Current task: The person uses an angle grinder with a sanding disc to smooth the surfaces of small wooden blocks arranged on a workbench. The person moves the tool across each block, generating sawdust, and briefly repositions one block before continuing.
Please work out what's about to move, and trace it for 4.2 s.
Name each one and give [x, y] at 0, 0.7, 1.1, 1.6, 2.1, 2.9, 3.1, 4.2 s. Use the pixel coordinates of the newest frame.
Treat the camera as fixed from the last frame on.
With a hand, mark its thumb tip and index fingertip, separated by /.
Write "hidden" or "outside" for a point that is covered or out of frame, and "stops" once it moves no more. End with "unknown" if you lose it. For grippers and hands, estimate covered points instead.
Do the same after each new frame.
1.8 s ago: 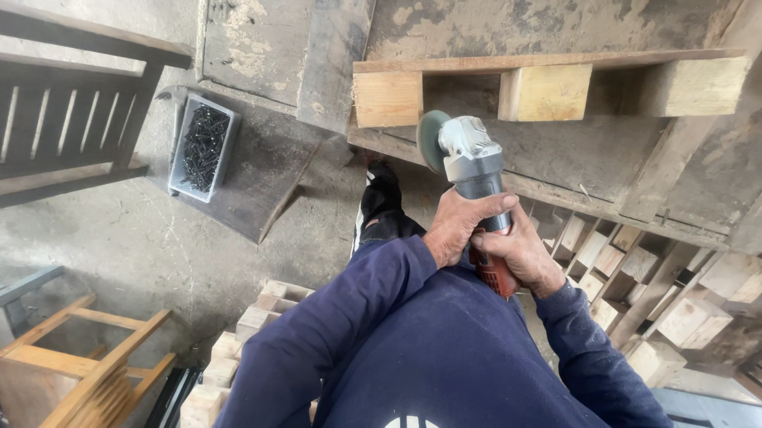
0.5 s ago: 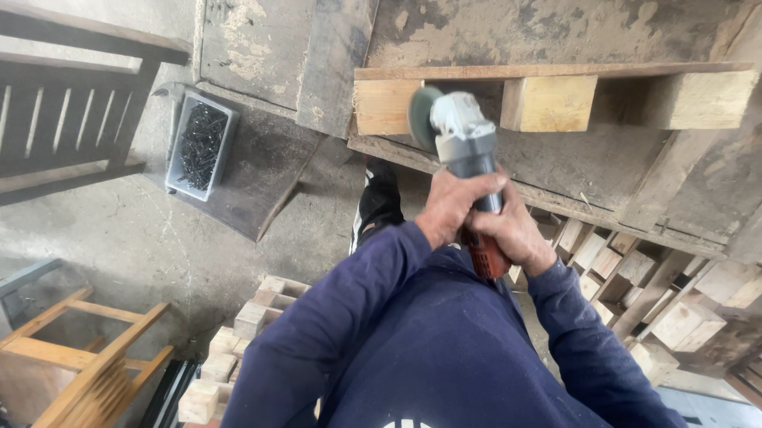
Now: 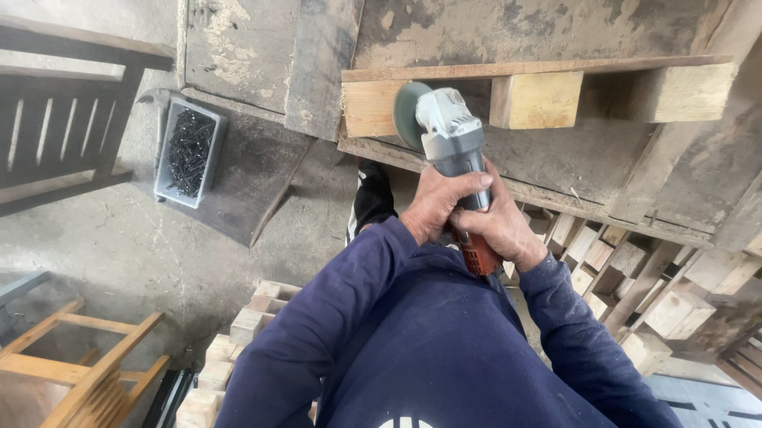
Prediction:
angle grinder with sanding disc: [456, 164] [457, 158] [455, 197] [458, 198] [461, 202] [424, 176] [399, 161] [367, 155]
left hand: [486, 185]/[480, 169] [487, 181]/[482, 167] [483, 210]/[477, 193] [486, 217]/[481, 199] [485, 221]/[482, 204] [451, 187]/[452, 174] [418, 169]/[426, 160] [388, 170]/[397, 155]
right hand: [460, 225]/[475, 160] [461, 219]/[467, 156] [458, 245]/[461, 182] [458, 250]/[465, 189] [458, 250]/[467, 195] [428, 237]/[459, 158] [405, 226]/[432, 143] [368, 224]/[401, 143]

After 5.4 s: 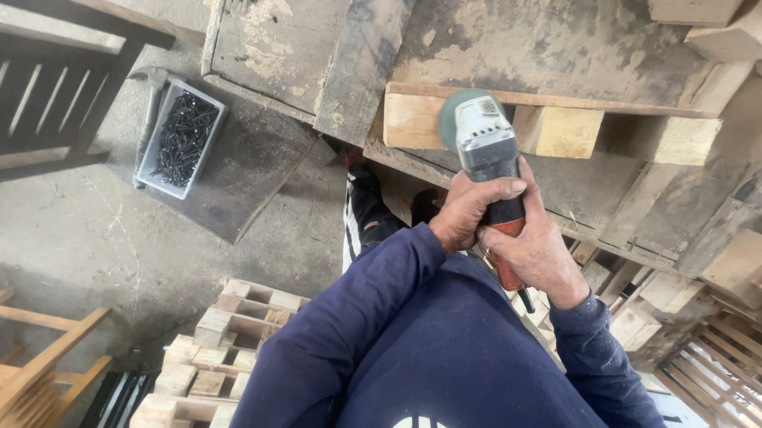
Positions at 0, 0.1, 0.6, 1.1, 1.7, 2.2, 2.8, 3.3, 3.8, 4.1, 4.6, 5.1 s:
angle grinder with sanding disc: [491, 169] [488, 169] [431, 199] [458, 198] [470, 206] [447, 193] [428, 197] [434, 204] [437, 179] [433, 203] [435, 185] [467, 172]
left hand: [514, 184]/[515, 169] [510, 185]/[510, 170] [455, 209]/[455, 190] [478, 211]/[479, 193] [495, 223]/[495, 201] [467, 206]/[471, 189] [454, 207]/[455, 189] [458, 208]/[459, 191] [460, 191]/[460, 175] [460, 205]/[458, 184] [466, 196]/[464, 179] [493, 196]/[493, 183]
right hand: [482, 232]/[524, 158] [478, 232]/[520, 155] [440, 262]/[457, 178] [455, 256]/[487, 182] [465, 262]/[501, 190] [450, 255]/[485, 180] [437, 262]/[463, 178] [441, 264]/[463, 180] [444, 245]/[470, 160] [441, 261]/[461, 170] [447, 254]/[472, 169] [465, 246]/[502, 169]

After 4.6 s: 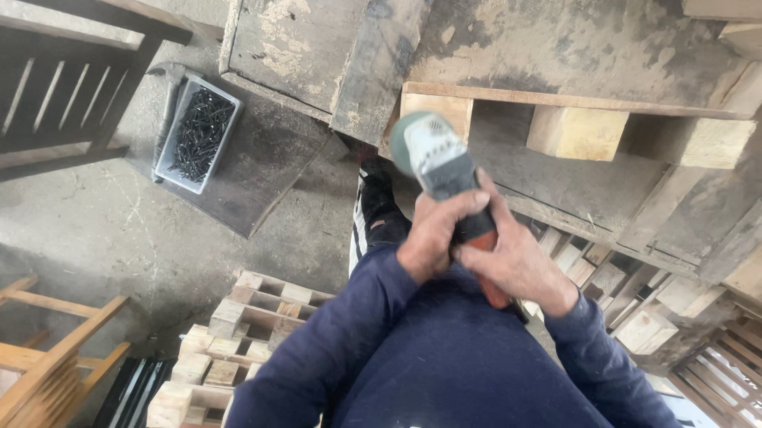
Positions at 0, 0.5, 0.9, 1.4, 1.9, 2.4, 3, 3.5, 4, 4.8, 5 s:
angle grinder with sanding disc: [450, 188] [482, 174] [495, 181] [495, 207] [480, 213] [481, 186] [465, 198] [495, 202] [464, 216] [477, 170] [453, 166]
left hand: [481, 199]/[479, 181] [509, 199]/[508, 185] [522, 204]/[520, 192] [525, 219]/[522, 200] [511, 221]/[510, 203] [507, 209]/[507, 193] [489, 211]/[491, 195] [517, 222]/[519, 204] [491, 232]/[492, 208] [497, 185]/[501, 168] [480, 179]/[485, 163]
right hand: [463, 257]/[487, 172] [481, 248]/[517, 170] [492, 251]/[531, 179] [490, 269]/[529, 192] [482, 274]/[516, 192] [479, 260]/[517, 180] [467, 263]/[502, 182] [484, 264]/[533, 191] [468, 278]/[499, 200] [468, 237]/[514, 155] [457, 234]/[494, 150]

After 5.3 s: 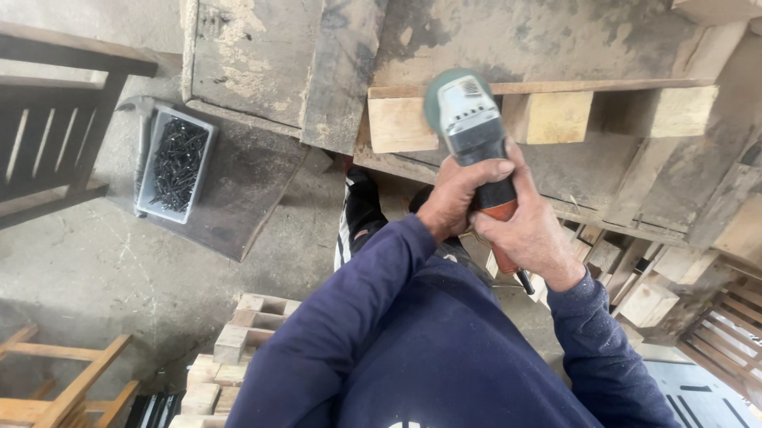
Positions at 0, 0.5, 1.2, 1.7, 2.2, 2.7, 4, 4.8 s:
angle grinder with sanding disc: [479, 151] [483, 113] [453, 111] [585, 127] [531, 114] [549, 114] [638, 84] [711, 132]
left hand: [504, 165]/[504, 149] [512, 125]/[509, 106] [484, 122]/[479, 102] [615, 142]/[605, 120] [567, 127]/[559, 110] [587, 123]/[576, 105] [694, 89]/[656, 71] [761, 138]/[729, 118]
right hand: [476, 217]/[515, 136] [495, 176]/[514, 89] [480, 175]/[483, 84] [586, 189]/[619, 107] [556, 179]/[565, 92] [575, 173]/[579, 87] [680, 134]/[659, 55] [729, 184]/[742, 103]

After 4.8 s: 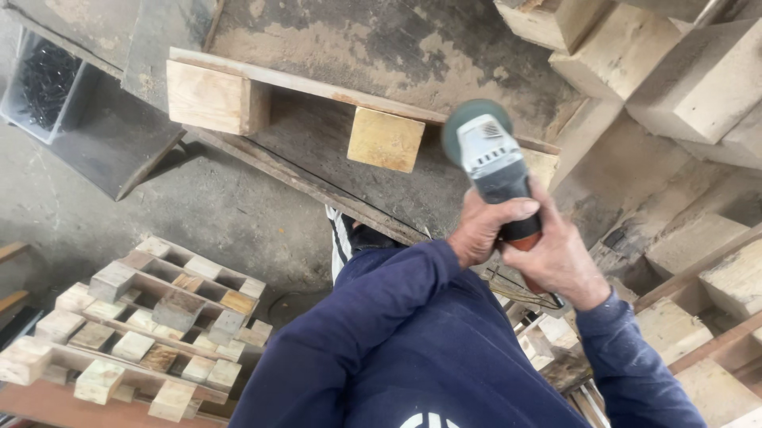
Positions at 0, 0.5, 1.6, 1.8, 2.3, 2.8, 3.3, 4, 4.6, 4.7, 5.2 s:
angle grinder with sanding disc: [502, 187] [505, 187] [604, 172] [619, 184] [608, 237] [428, 229] [403, 220] [411, 237] [409, 226] [401, 238] [398, 223]
left hand: [531, 205]/[527, 178] [531, 208]/[527, 186] [634, 192]/[630, 172] [648, 204]/[641, 182] [630, 273]/[626, 243] [447, 254]/[450, 234] [417, 246]/[423, 228] [430, 251]/[436, 236] [428, 248]/[435, 236] [426, 251]/[433, 237] [416, 241]/[426, 224]
right hand: [505, 246]/[538, 165] [499, 252]/[543, 175] [603, 234]/[640, 154] [612, 244]/[657, 167] [573, 294]/[642, 233] [411, 300]/[462, 228] [374, 288]/[438, 237] [386, 297]/[443, 237] [389, 301]/[442, 233] [386, 306]/[438, 235] [378, 291]/[433, 226]

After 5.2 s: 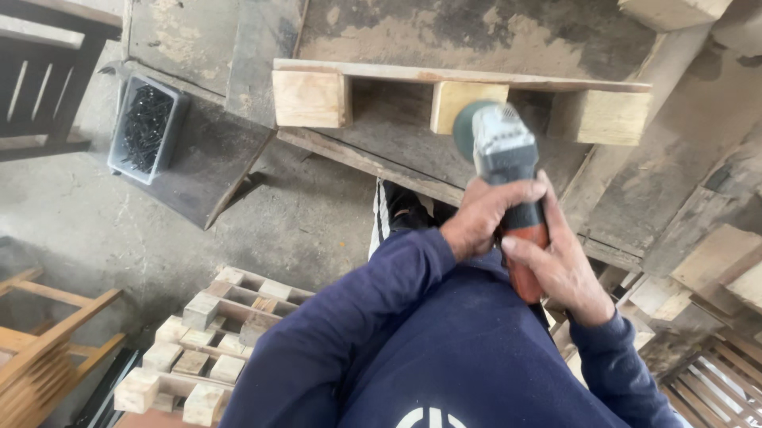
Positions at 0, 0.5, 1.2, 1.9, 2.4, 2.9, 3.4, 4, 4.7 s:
angle grinder with sanding disc: [510, 176] [494, 166] [470, 182] [468, 194] [471, 203] [470, 215] [498, 216] [473, 192] [514, 208]
left hand: [537, 185]/[535, 173] [517, 186]/[517, 177] [495, 190]/[497, 177] [498, 207]/[498, 193] [494, 227]/[495, 212] [492, 238]/[493, 218] [518, 242]/[519, 224] [496, 219]/[501, 203] [531, 232]/[536, 217]
right hand: [507, 241]/[544, 172] [490, 240]/[528, 172] [464, 246]/[503, 173] [467, 263]/[506, 191] [461, 272]/[502, 209] [462, 278]/[499, 218] [481, 276]/[525, 221] [462, 262]/[508, 200] [491, 270]/[545, 218]

